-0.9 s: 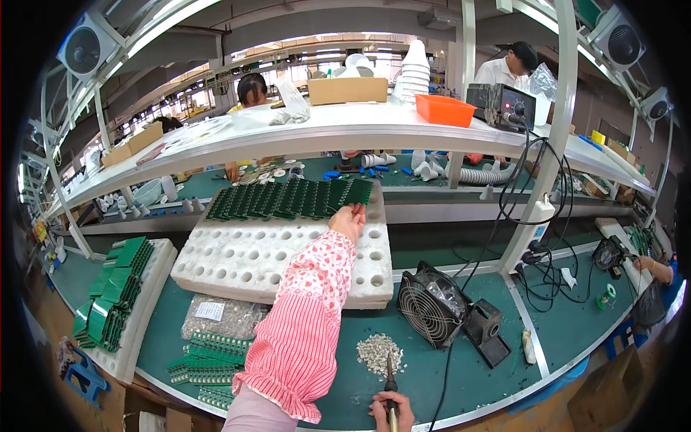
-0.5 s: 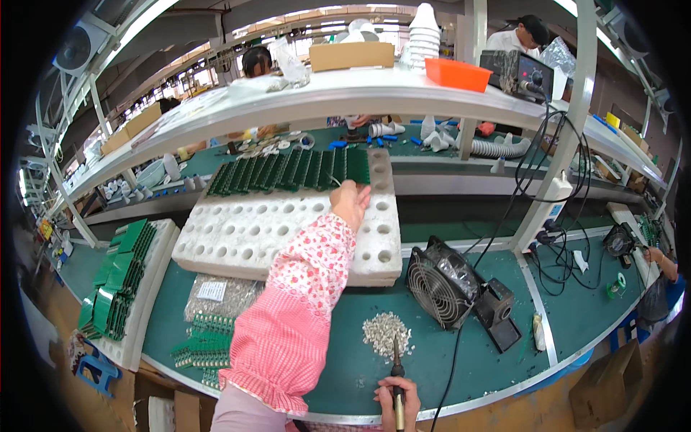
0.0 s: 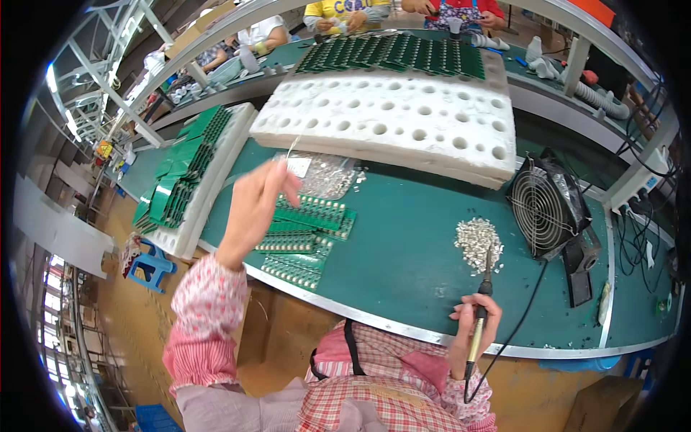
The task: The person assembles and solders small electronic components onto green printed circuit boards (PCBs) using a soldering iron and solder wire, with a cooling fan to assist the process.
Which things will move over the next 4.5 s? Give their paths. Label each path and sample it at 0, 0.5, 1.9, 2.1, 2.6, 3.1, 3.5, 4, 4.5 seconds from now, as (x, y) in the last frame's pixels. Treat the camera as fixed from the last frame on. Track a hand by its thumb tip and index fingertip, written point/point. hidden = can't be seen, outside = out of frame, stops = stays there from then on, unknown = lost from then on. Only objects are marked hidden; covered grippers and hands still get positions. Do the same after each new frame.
soldering iron: (482, 308) (479, 318) (598, 282) stops
green circuit board panel: (308, 210) (300, 211) (375, 279) (379, 277) (394, 277) (416, 269) (417, 273) (415, 275) (408, 273)
thin solder wire: (292, 148) hidden hidden (357, 238) (385, 218) (412, 216) (419, 221) (420, 224) (413, 219)
small white connector: hidden hidden hidden hidden hidden (465, 267) (460, 260) (460, 263) (444, 266)
left hand: (285, 164)/(296, 191) (285, 220)/(264, 200) (358, 278)/(388, 263) (358, 266)/(377, 237) (400, 265)/(398, 238) (416, 257)/(425, 242) (422, 265)/(430, 254) (423, 266)/(430, 258) (421, 261)/(427, 252)
right hand: (468, 308)/(477, 298) (471, 313)/(475, 304) (595, 294)/(591, 282) (528, 299)/(528, 293) (477, 267)/(480, 252) (472, 280)/(474, 267) (464, 270)/(468, 263) (466, 272)/(469, 265) (450, 275)/(456, 265)

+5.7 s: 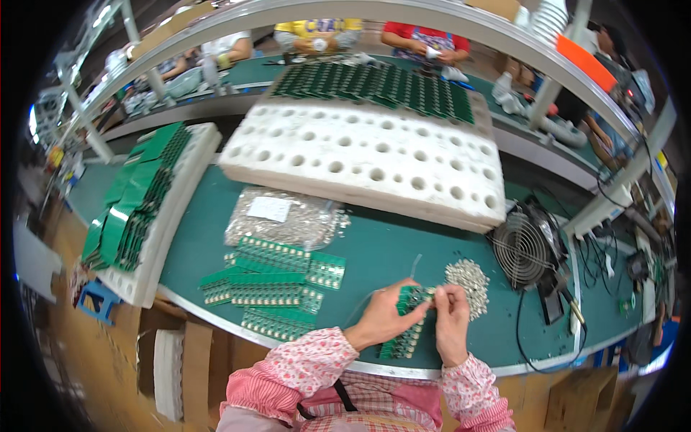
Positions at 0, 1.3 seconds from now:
green circuit board panel: (408, 322) (425, 322)
thin solder wire: (415, 268) (430, 280)
left hand: (426, 306)/(422, 293) (439, 313)/(438, 301)
right hand: (437, 293)/(438, 292) (461, 298)/(464, 284)

